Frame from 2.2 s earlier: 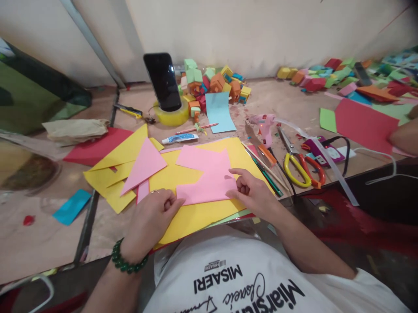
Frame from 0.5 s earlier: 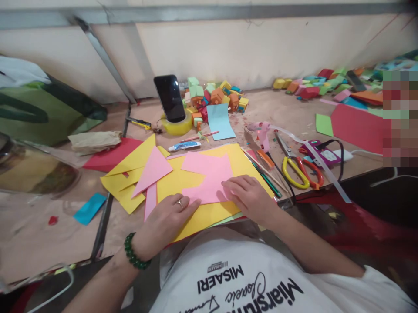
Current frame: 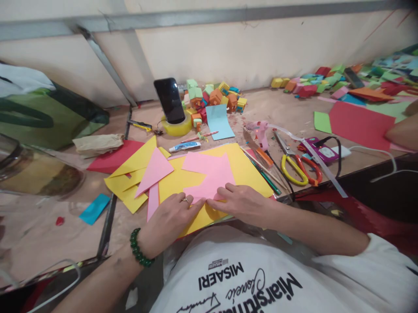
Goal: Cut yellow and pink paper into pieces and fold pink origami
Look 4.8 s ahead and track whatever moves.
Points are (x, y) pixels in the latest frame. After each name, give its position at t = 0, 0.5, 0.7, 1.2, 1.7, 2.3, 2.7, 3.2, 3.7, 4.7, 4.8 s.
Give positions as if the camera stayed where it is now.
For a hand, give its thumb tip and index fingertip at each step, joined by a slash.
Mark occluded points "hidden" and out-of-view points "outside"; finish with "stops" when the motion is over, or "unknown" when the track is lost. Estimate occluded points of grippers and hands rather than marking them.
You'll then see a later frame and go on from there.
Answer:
green utility knife: (268, 179) (268, 179) (268, 179) (268, 179) (268, 179) (268, 179) (268, 173) (276, 192) (266, 205) (268, 207) (269, 208)
left hand: (188, 206)/(202, 201) (177, 212)/(193, 208) (179, 213)/(193, 206) (177, 217)/(191, 208) (175, 218)/(185, 210) (211, 198)/(215, 183) (215, 200)/(210, 186) (219, 185)/(211, 189) (218, 192)/(219, 177) unknown
right hand: (225, 202)/(211, 200) (243, 205)/(236, 206) (240, 201)/(236, 207) (229, 209)/(225, 208) (248, 202)/(239, 206) (264, 178)/(263, 177) (270, 181)/(272, 182) (290, 200)/(287, 204) (270, 205)/(267, 208) stops

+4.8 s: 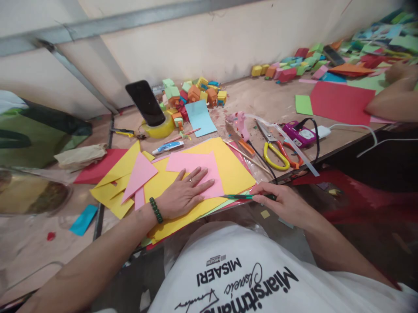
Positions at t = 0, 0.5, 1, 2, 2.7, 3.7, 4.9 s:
green utility knife: (247, 197) (239, 200) (228, 203) (218, 207) (219, 205) (212, 207) (196, 216)
right hand: (251, 195)/(250, 199) (245, 198)/(246, 203) (238, 202)/(239, 207) (229, 205)/(230, 210) (232, 202)/(234, 207) (226, 206)/(230, 210) (213, 212)/(216, 216)

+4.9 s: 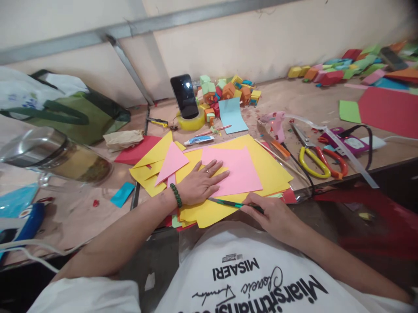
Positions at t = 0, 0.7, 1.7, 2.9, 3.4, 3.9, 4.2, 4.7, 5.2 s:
pink paper sheet: hidden (237, 169) (240, 167) (236, 178) (236, 178) (236, 178) (236, 178) (229, 171) (202, 144)
green utility knife: (235, 205) (280, 156) (277, 155) (271, 160) (274, 159) (280, 156) (279, 164) stops
right hand: (244, 206)/(246, 211) (293, 166)/(285, 161) (276, 169)/(273, 165) (276, 167)/(271, 162) (279, 164)/(273, 160) (289, 165)/(282, 161) (264, 175)/(258, 168) (238, 181)/(237, 185) (235, 144)/(236, 130)

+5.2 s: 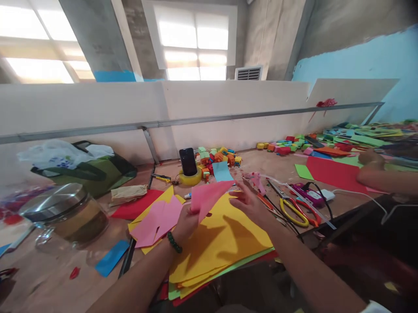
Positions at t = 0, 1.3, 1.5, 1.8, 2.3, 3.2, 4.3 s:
pink paper sheet: (208, 197) (211, 223) (205, 242) (205, 244) (208, 227) (208, 213) (212, 220)
left hand: (214, 212)/(211, 212) (197, 202)/(209, 209) (203, 209)/(212, 214) (209, 212)/(209, 214) (203, 203)/(203, 204) (209, 209)/(207, 205) (204, 210)/(215, 198)
right hand: (231, 196)/(230, 186) (220, 213)/(226, 217) (217, 228)/(221, 232) (218, 229)/(220, 234) (237, 223)/(240, 221) (230, 225)/(229, 213) (226, 225)/(229, 234)

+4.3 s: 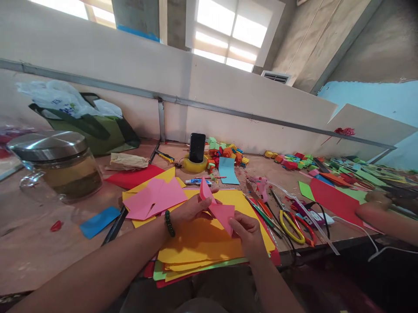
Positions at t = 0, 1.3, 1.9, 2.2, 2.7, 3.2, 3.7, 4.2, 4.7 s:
pink paper sheet: (219, 210) (221, 227) (221, 228) (221, 222) (227, 219) (230, 216) (230, 218) (216, 237) (217, 238)
left hand: (211, 198)/(219, 190) (209, 217)/(213, 212) (223, 222)/(223, 222) (228, 229)/(220, 229) (224, 235)/(221, 225) (224, 221)/(203, 221) (223, 226)/(206, 226) (223, 214)/(217, 219) (223, 213)/(216, 221)
right hand: (228, 219)/(228, 229) (234, 240)/(226, 243) (230, 228)/(248, 238) (230, 223)/(246, 235) (242, 226)/(251, 234) (247, 222)/(248, 206) (247, 225)/(246, 209) (236, 237)/(235, 217) (236, 236)/(235, 218)

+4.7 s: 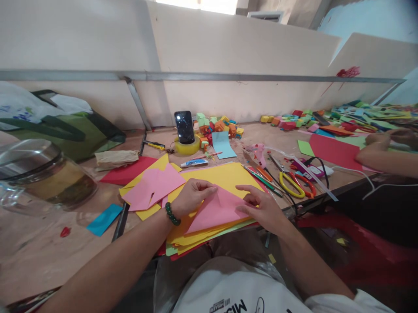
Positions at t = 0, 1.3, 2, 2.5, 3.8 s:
pink paper sheet: (218, 211) (219, 217) (218, 201) (222, 201) (214, 199)
left hand: (219, 189)/(215, 197) (222, 192)/(215, 203) (210, 185)/(213, 185) (204, 211)/(207, 217) (202, 221)/(207, 221)
right hand: (237, 206)/(234, 190) (220, 196)/(214, 182) (215, 184)/(211, 174) (213, 183)/(212, 176) (234, 224)/(237, 225)

